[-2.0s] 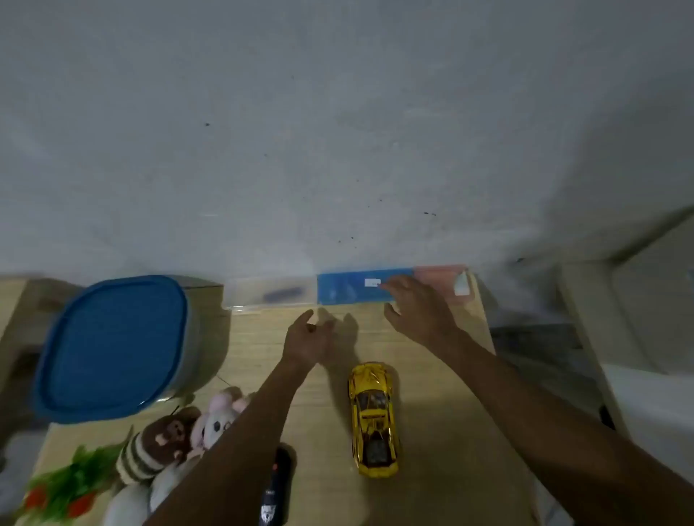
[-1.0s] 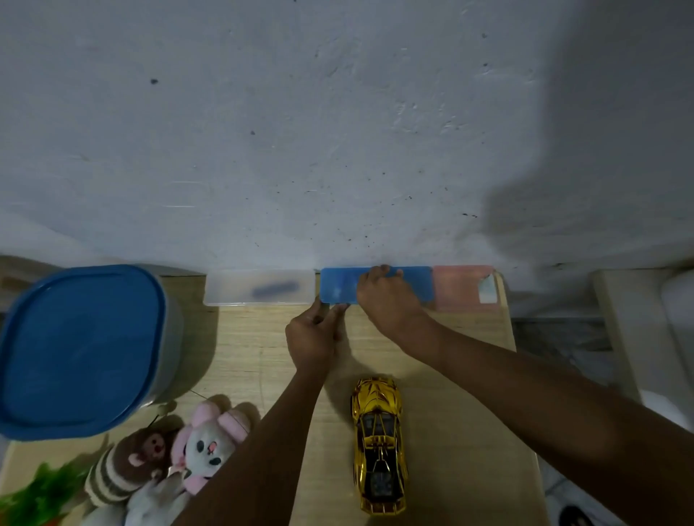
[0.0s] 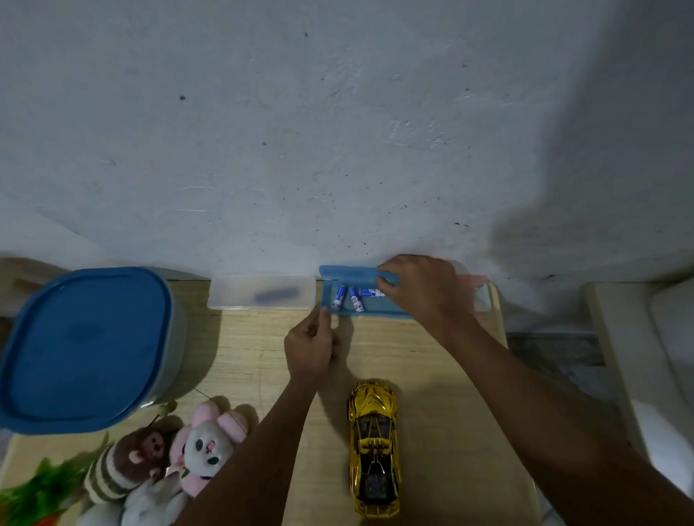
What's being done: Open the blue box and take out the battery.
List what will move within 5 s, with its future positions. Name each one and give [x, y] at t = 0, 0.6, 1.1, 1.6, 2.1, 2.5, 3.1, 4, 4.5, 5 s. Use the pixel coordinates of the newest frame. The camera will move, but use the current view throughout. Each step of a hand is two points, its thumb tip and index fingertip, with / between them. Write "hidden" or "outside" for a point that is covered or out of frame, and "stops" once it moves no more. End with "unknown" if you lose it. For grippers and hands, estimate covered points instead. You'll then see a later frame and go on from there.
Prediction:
bunch of blue batteries: [356, 297] [348, 296] [332, 296] [330, 290] [348, 296] [365, 301] [388, 327] [388, 327] [374, 319] [374, 319]
left hand: [325, 309]/[329, 306] [325, 308]/[338, 329] [323, 306]/[339, 330] [322, 306]/[340, 330] [323, 307]/[341, 331] [323, 307]/[339, 329] [322, 310]/[331, 320] [332, 299]/[329, 297] [334, 304]/[329, 302] [328, 302]/[330, 311]
right hand: [381, 277]/[383, 269] [351, 297]/[358, 288] [331, 290]/[344, 288] [328, 295]/[338, 309] [327, 291]/[341, 312] [355, 298]/[371, 315] [379, 328]/[384, 321] [395, 344]/[393, 334] [397, 317]/[398, 296] [390, 313]/[397, 295]

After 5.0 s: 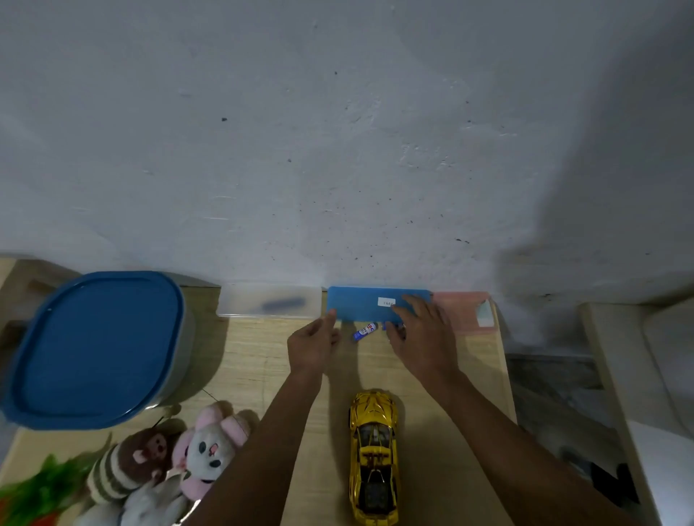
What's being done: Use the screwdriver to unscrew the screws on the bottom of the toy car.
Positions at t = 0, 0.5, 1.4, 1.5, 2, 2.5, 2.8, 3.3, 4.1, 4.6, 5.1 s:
flat clear plastic box: [270, 300] [264, 299] [255, 299] [253, 299] [256, 299] [258, 297] [256, 297] [258, 311] stops
black-handled screwdriver: [276, 305] [276, 305] [276, 305] [276, 305] [276, 305] [280, 318] [286, 317] [314, 332] [454, 420] [424, 398] [389, 397]
gold toy car: [374, 457] [374, 457] [374, 457] [374, 457] [374, 457] [374, 457] [374, 457] [374, 457] [373, 452] [372, 444] [350, 451]
left hand: [332, 311]/[334, 321] [257, 323]/[235, 312] [257, 317]/[235, 303] [256, 318]/[228, 294] [222, 309]/[232, 304] [220, 317]/[234, 320] [221, 318]/[236, 322] [243, 316]/[234, 322] [403, 469]/[360, 396] [372, 429]/[397, 427] [340, 410]/[377, 428]
right hand: [392, 325]/[399, 308] [285, 322]/[276, 299] [264, 302]/[273, 292] [267, 292]/[269, 286] [269, 278]/[287, 291] [278, 309]/[279, 301] [290, 310]/[285, 307] [300, 353]/[312, 322] [447, 433]/[446, 443] [403, 416]/[400, 426] [361, 425]/[350, 408]

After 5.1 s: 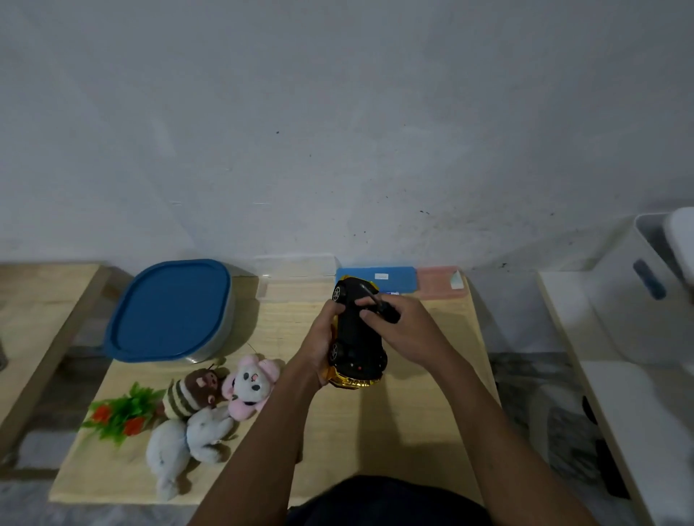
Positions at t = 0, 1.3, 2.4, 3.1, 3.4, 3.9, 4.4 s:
black-handled screwdriver: [381, 306] [354, 293] [360, 297] [361, 286] [358, 280] [353, 272] [355, 272]
gold toy car: [356, 332] [348, 336] [324, 304] [322, 306] [319, 306] [318, 302] [318, 299]
left hand: [348, 308]/[373, 321] [337, 317]/[356, 313] [316, 295]/[329, 286] [319, 300]/[330, 291] [315, 297]/[324, 291] [312, 294]/[324, 286] [318, 294]/[326, 284]
right hand: [361, 309]/[354, 298] [343, 298]/[336, 308] [361, 288]/[365, 299] [360, 288]/[362, 287] [363, 275]/[353, 277] [364, 271]/[350, 265] [361, 273]/[356, 276]

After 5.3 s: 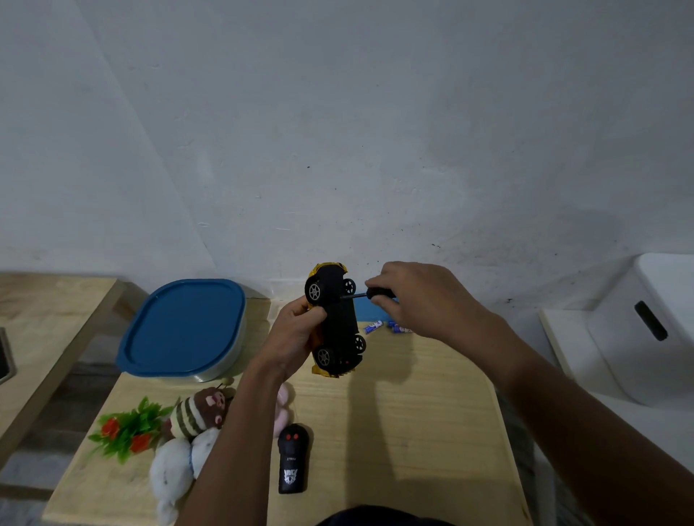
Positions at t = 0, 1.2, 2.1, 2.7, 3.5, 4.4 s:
black-handled screwdriver: [372, 293] [380, 292] [379, 292] [383, 294] [383, 295] [388, 293]
left hand: [333, 314]/[342, 305] [340, 315]/[352, 306] [335, 315]/[347, 305] [342, 315]/[349, 304] [339, 313]/[336, 274] [346, 312]/[345, 273]
right hand: [371, 287]/[366, 286] [370, 279]/[392, 289] [375, 292]/[366, 280] [376, 291]/[395, 293] [374, 290]/[380, 288] [378, 288]/[401, 296]

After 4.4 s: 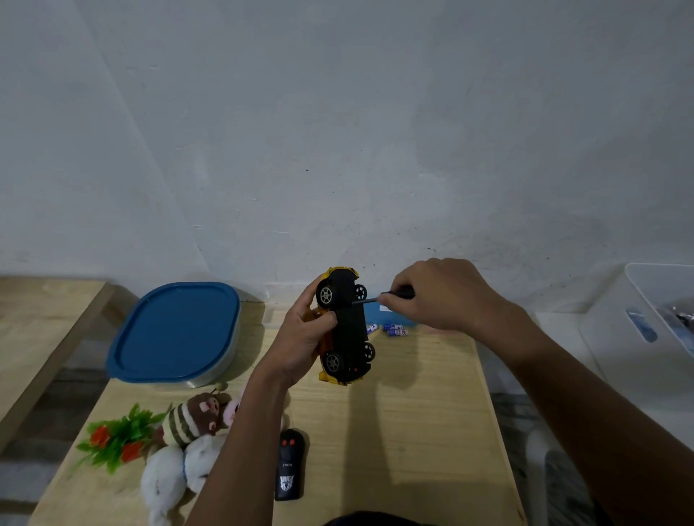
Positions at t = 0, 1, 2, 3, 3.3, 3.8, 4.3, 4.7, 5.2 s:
right hand: [377, 292]/[399, 300] [379, 294]/[387, 285] [379, 277]/[399, 286] [379, 280]/[410, 295] [379, 288]/[385, 283] [378, 286]/[394, 292] [383, 295]/[383, 285] [386, 295]/[377, 286] [381, 297]/[385, 293]

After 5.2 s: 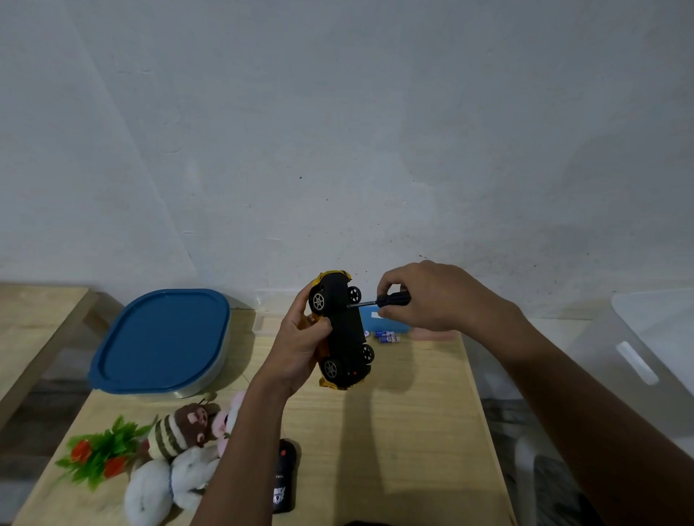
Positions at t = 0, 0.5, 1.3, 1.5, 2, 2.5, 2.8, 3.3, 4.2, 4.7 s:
right hand: [376, 305]/[379, 300] [374, 293]/[394, 302] [369, 292]/[379, 293] [377, 296]/[374, 291] [372, 298]/[372, 292] [372, 288]/[399, 303] [369, 295]/[381, 296] [365, 284]/[384, 293] [361, 291]/[385, 298] [362, 275]/[374, 285]

